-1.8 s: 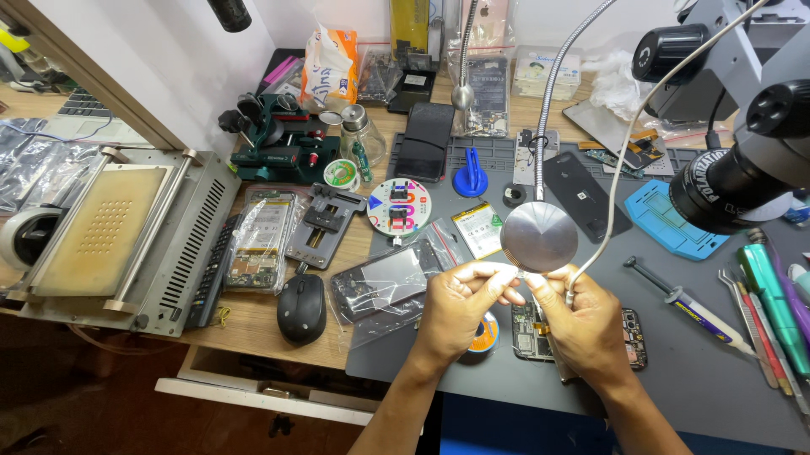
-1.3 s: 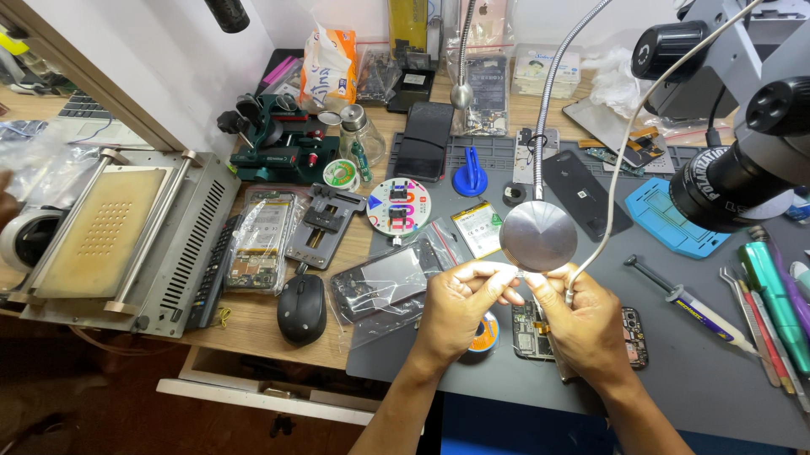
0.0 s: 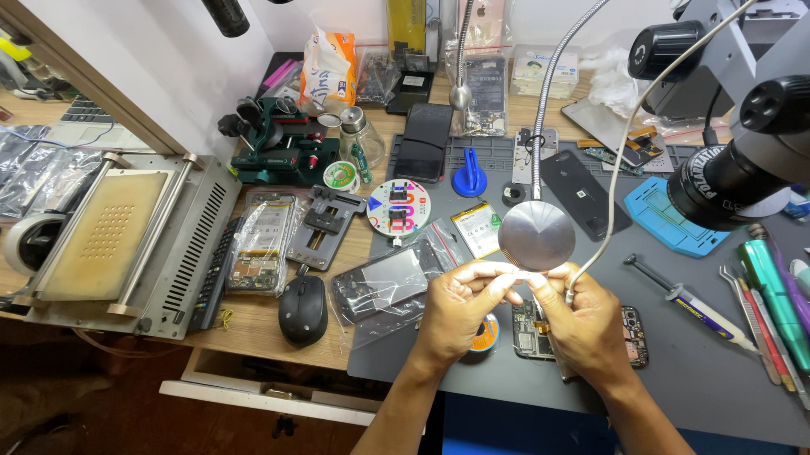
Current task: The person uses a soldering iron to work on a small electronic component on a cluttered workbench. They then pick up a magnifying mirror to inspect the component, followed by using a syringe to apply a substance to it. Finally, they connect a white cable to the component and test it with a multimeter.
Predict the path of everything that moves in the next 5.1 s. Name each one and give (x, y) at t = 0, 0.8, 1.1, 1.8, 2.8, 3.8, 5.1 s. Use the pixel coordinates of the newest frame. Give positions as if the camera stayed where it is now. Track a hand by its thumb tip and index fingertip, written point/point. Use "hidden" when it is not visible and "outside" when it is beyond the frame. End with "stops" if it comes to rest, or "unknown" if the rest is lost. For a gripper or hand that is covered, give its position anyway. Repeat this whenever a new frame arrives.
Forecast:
white charging cable: (618, 167) (660, 172) (666, 180) (668, 189) (663, 186) (667, 190) (672, 199)
tiny metal charging connector: hidden hidden (538, 287) (532, 299) stops
left hand: (512, 279)/(518, 274) (507, 279)/(509, 282) (511, 288)/(509, 277) (527, 306)/(522, 279) (525, 305)/(526, 302) (525, 303)/(527, 299) (523, 304)/(529, 295)
right hand: (534, 283)/(533, 283) (615, 276)/(563, 285) (568, 298)/(563, 287) (544, 306)/(538, 298) (539, 306)/(538, 304) (539, 308)/(540, 302) (536, 312)/(540, 300)

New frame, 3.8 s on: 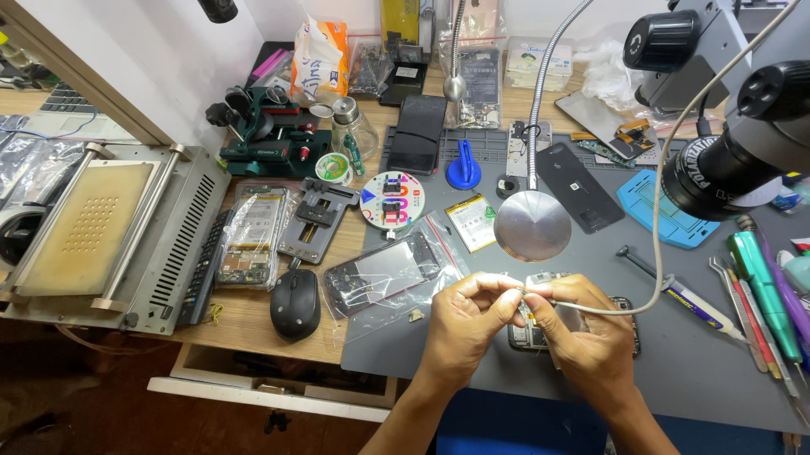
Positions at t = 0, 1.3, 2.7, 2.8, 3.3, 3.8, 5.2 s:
white charging cable: (661, 179) (667, 189) (669, 187) (669, 190) (669, 197) (666, 190) (674, 197)

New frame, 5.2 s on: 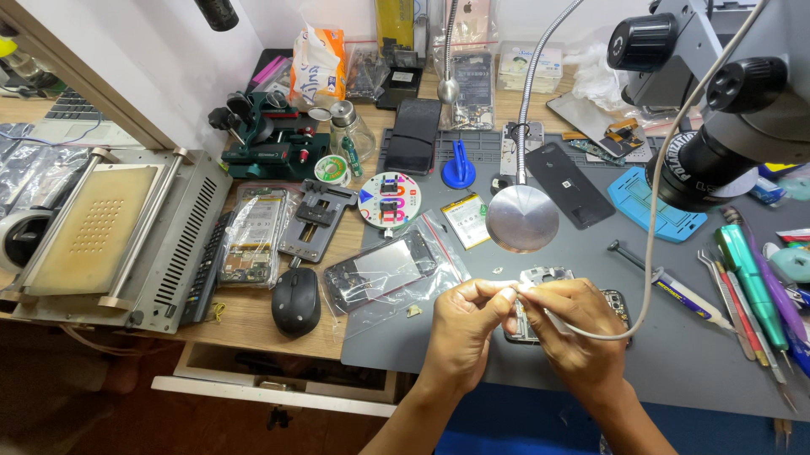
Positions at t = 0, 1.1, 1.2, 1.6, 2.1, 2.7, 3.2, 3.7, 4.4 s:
white charging cable: (656, 190) (644, 178) (643, 178) (648, 175) (640, 167) (639, 163) (647, 167) (650, 173) (651, 173)
tiny metal charging connector: (518, 289) (524, 291) (523, 291) (527, 293) (558, 273) (572, 279) (515, 280) (511, 281) (521, 286)
left hand: (514, 294)/(521, 290) (515, 288)/(519, 296) (517, 289)/(521, 296) (507, 284)/(509, 294) (469, 255)/(471, 261) (505, 255)/(501, 258) (492, 274)/(494, 272) (493, 277)/(504, 277) (512, 286)/(516, 279)
right hand: (524, 302)/(526, 292) (537, 292)/(529, 298) (536, 292)/(528, 299) (544, 288)/(533, 285) (580, 276)/(570, 271) (589, 287)/(583, 274) (535, 296)/(533, 282) (531, 300)/(530, 284) (539, 289)/(538, 292)

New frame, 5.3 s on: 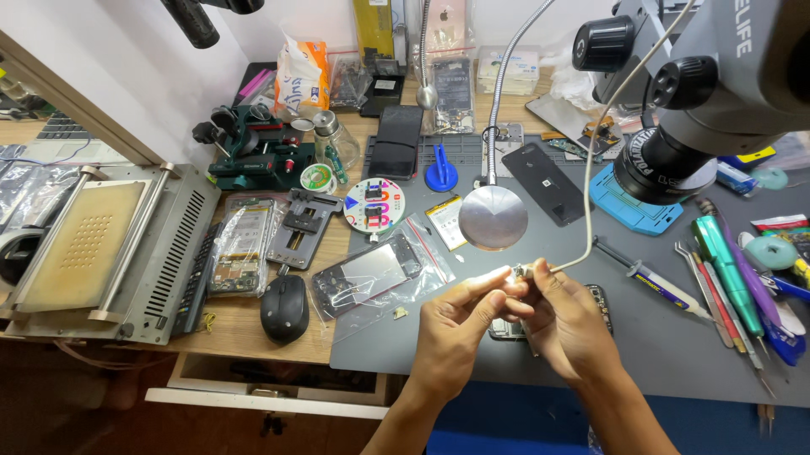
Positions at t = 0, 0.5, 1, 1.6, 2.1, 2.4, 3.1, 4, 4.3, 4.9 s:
white charging cable: (590, 158) (576, 155) (602, 161) (615, 170) (609, 172) (607, 161) (606, 155) (574, 153) stops
tiny metal charging connector: (518, 270) (519, 271) (507, 280) (494, 292) (509, 303) (521, 296) (523, 287) hidden hidden hidden
left hand: (503, 297)/(510, 269) (508, 303)/(519, 275) (494, 285)/(508, 291) (487, 295)/(488, 299) (506, 307)/(508, 311) (520, 299)/(516, 296) (526, 287)/(530, 287) (495, 271)/(489, 269) (568, 260)/(560, 261) (409, 248)/(412, 233)
right hand: (540, 262)/(520, 287) (531, 262)/(520, 280) (530, 275)/(518, 282) (514, 288)/(511, 297) (533, 292)/(526, 303) (533, 285)/(526, 297) (538, 287)/(529, 286) (593, 240)/(593, 257) (590, 271)/(578, 258) (482, 271)/(485, 272)

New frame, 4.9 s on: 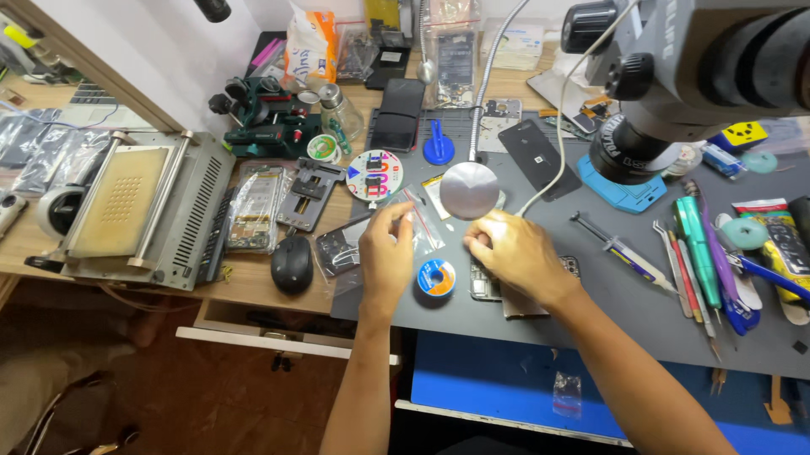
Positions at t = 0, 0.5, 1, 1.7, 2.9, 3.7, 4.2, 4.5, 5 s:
white phone battery with yellow edges: (437, 196) (441, 186) (572, 211) outside outside outside outside outside outside
left hand: (408, 217)/(411, 203) (394, 226)/(398, 212) (368, 251)/(369, 240) outside outside outside outside outside outside
right hand: (474, 241)/(477, 242) (452, 195)/(460, 199) (450, 211)/(454, 215) outside outside outside outside outside outside

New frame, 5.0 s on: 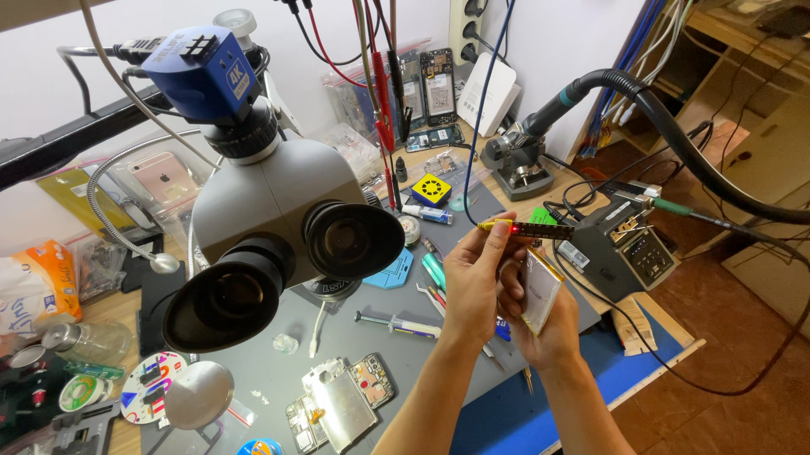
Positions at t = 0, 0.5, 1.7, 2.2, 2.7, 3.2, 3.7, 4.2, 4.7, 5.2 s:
white phone battery with yellow edges: (540, 292) (541, 291) (513, 271) (513, 269) (513, 266) (510, 264) (507, 266) (516, 265) (522, 265) (525, 264)
left hand: (503, 225)/(512, 211) (502, 226)/(511, 212) (500, 233)/(503, 216) (496, 239)/(500, 221) (507, 244)/(513, 227) (494, 242)/(502, 227) (490, 237)/(491, 221) (498, 221)/(496, 214) (506, 228)/(501, 214) (513, 235)/(508, 220)
right hand: (543, 256)/(516, 255) (544, 256)/(517, 257) (534, 247)/(526, 246) (531, 244)/(526, 244) (536, 244)/(534, 244) (525, 238)/(524, 239) (523, 242)/(521, 234) (538, 242)/(535, 232) (545, 244)/(538, 234) (548, 238)/(547, 231)

